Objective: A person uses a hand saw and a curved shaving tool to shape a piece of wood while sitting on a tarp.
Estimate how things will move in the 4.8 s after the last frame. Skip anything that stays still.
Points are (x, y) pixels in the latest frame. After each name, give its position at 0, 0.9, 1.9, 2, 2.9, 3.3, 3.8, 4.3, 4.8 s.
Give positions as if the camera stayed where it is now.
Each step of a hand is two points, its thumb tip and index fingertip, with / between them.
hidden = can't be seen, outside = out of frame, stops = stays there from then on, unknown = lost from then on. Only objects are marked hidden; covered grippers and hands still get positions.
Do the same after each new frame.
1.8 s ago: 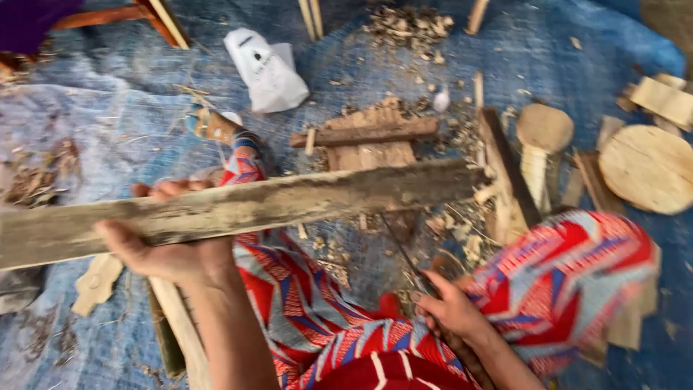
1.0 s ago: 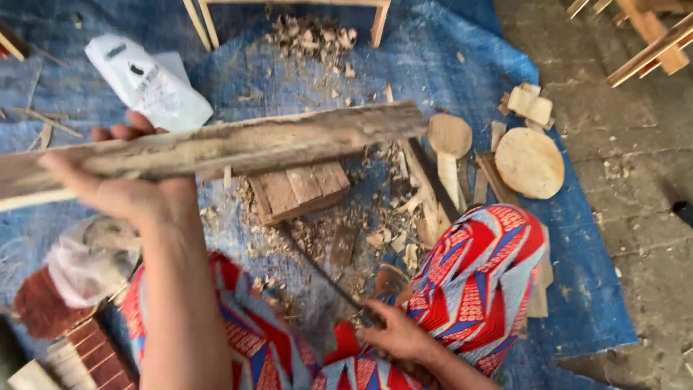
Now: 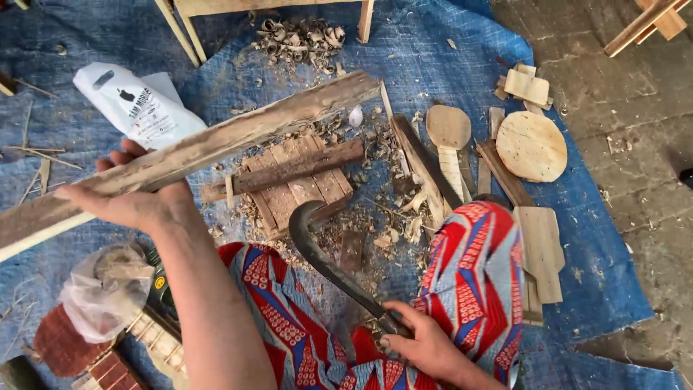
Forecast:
long weathered wooden plank: (179, 160) (282, 125) (398, 104) (385, 109) (398, 117) (398, 119) (401, 120) (405, 121) (412, 124)
curved hooked knife: (363, 298) (457, 221) (404, 169) stops
left hand: (64, 196)/(99, 166) (171, 125)/(198, 108) (287, 96)/(287, 99) (304, 100)/(301, 102) (401, 138)/(402, 143) (399, 142)/(402, 145) (397, 142)/(400, 145) (402, 153)/(405, 157) (390, 142)/(389, 140)
right hand: (387, 340)/(381, 304) (458, 244)/(462, 238) (464, 102)/(436, 115) (458, 107)/(430, 118) (472, 118)/(436, 135) (470, 118)/(434, 135) (469, 116)/(436, 133) stops

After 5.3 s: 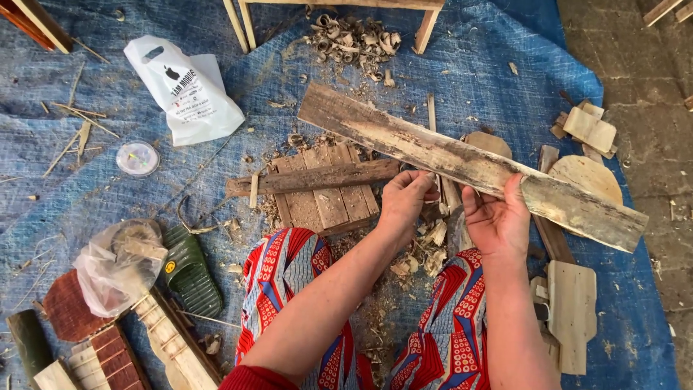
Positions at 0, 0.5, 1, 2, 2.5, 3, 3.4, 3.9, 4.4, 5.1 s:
long weathered wooden plank: (471, 167) (471, 158) (483, 167) (467, 161) (479, 167) (465, 162) (479, 167) (481, 163) (485, 165) (490, 176)
left hand: (431, 177)/(434, 177) (432, 178)/(434, 176) (430, 171)/(432, 173) (432, 176)/(433, 178) (424, 171)/(426, 174) (432, 175)/(434, 177) (427, 172)/(428, 174) (446, 198)/(447, 196) (437, 180)/(436, 177) (430, 177)/(431, 179)

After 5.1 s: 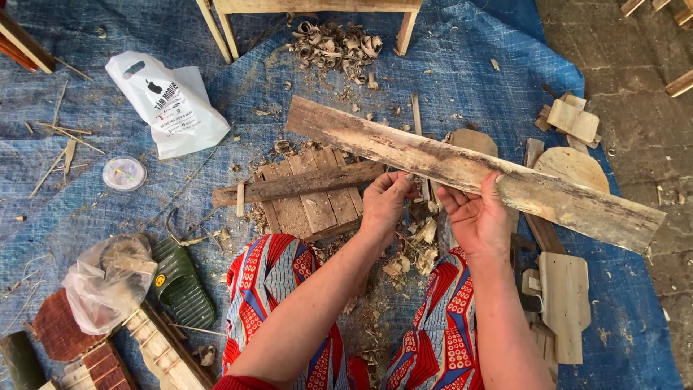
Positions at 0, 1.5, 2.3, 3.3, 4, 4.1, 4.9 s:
long weathered wooden plank: (472, 172) (474, 170) (473, 172) (301, 133) (254, 134) (245, 122) (69, 157)
curved hooked knife: hidden hidden hidden (444, 231) (438, 243) (450, 242) (402, 281)
left hand: (412, 177)/(414, 179) (413, 177)/(415, 177) (441, 213)/(435, 215) (287, 114)/(302, 108) (247, 106)/(259, 103) (243, 100)/(253, 97) (98, 148)/(94, 124)
right hand: (506, 172)/(471, 176) (505, 168)/(472, 177) (512, 171)/(476, 183) (465, 313)/(474, 305) (481, 274)/(491, 271) (472, 285)/(481, 281) (396, 290)/(393, 292)

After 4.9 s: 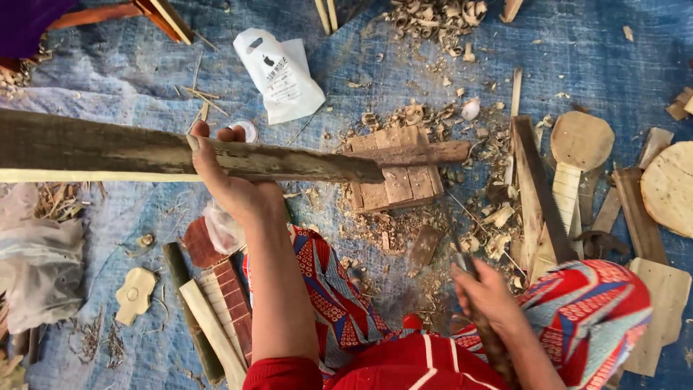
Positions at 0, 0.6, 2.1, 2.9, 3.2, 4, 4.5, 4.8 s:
long weathered wooden plank: (184, 156) (158, 166) (177, 132) (342, 101) (348, 127) (403, 197) (424, 226) (351, 175)
curved hooked knife: (463, 265) (428, 292) (384, 278) (449, 286) (497, 271) (653, 278) (557, 315) (498, 250)
left hand: (200, 150)/(199, 126) (170, 150)/(168, 132) (219, 122)/(218, 102) (373, 116)/(364, 85) (362, 109)/(353, 77) (431, 207)/(434, 170) (437, 223)/(442, 183) (362, 163)/(339, 123)
right hand: (454, 273)/(451, 274) (456, 329)/(450, 309) (387, 287)/(379, 270) (456, 294)/(447, 303) (515, 311)/(495, 317) (656, 365)/(575, 285) outside/(520, 242) (475, 283)/(457, 216)

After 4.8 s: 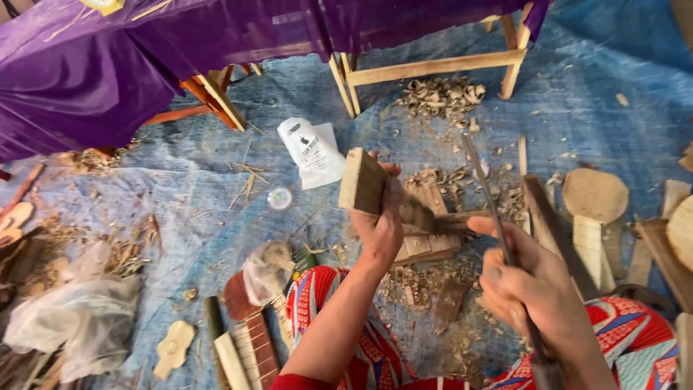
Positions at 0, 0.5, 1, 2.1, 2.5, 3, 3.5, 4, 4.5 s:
long weathered wooden plank: (384, 195) (359, 199) (364, 192) (368, 196) (361, 194) (366, 187) (363, 196) (359, 192) (353, 189)
curved hooked knife: (506, 249) (441, 286) (374, 265) (377, 278) (385, 263) (374, 270) (406, 274) (402, 257) (384, 269)
left hand: (393, 186)/(375, 157) (281, 192)/(285, 150) (277, 195)/(272, 142) (286, 195)/(290, 146) (278, 195)/(286, 150) (278, 191)/(293, 153) (276, 190)/(293, 154) (267, 186)/(285, 153) (260, 178)/(282, 145)
right hand: (489, 277)/(470, 224) (442, 305)/(425, 294) (380, 305)/(384, 301) (379, 314)/(384, 304) (385, 293)/(388, 284) (386, 309)/(387, 290) (393, 287)/(396, 279) (394, 284)/(398, 278) (387, 290)/(390, 277)

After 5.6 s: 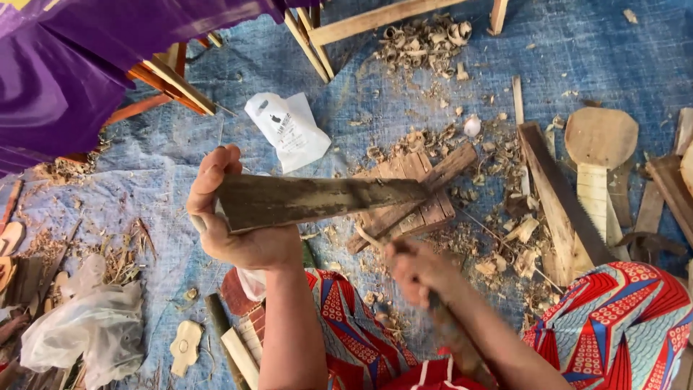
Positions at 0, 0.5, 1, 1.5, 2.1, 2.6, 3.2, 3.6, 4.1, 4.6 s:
long weathered wooden plank: (316, 198) (316, 199) (322, 202) (326, 199) (331, 199) (288, 207) (205, 226) (207, 225) (205, 221) (206, 216)
curved hooked knife: (403, 255) (401, 253) (392, 264) (366, 272) (370, 276) (371, 254) (332, 264) (249, 268) stops
brown wooden stick with peg: (413, 200) (413, 200) (413, 200) (413, 200) (413, 200) (413, 200) (413, 200) (382, 192) (335, 194) (236, 193)
left hand: (202, 213)/(218, 179) (200, 216)/(216, 179) (204, 216)/(222, 177) (211, 220)/(231, 182) (225, 212)/(244, 177) (197, 232)/(219, 189) (164, 248)/(190, 198) (169, 248)/(201, 200) (162, 253)/(196, 203) (156, 252)/(177, 200)
right hand: (396, 272)/(394, 260) (402, 254)/(401, 247) (391, 271)/(393, 260) (375, 305)/(375, 284) (381, 306)/(385, 289) (442, 276)/(445, 262) (444, 285)/(448, 263) (366, 244)/(372, 253) (363, 262)/(366, 263) (470, 197)/(470, 185)

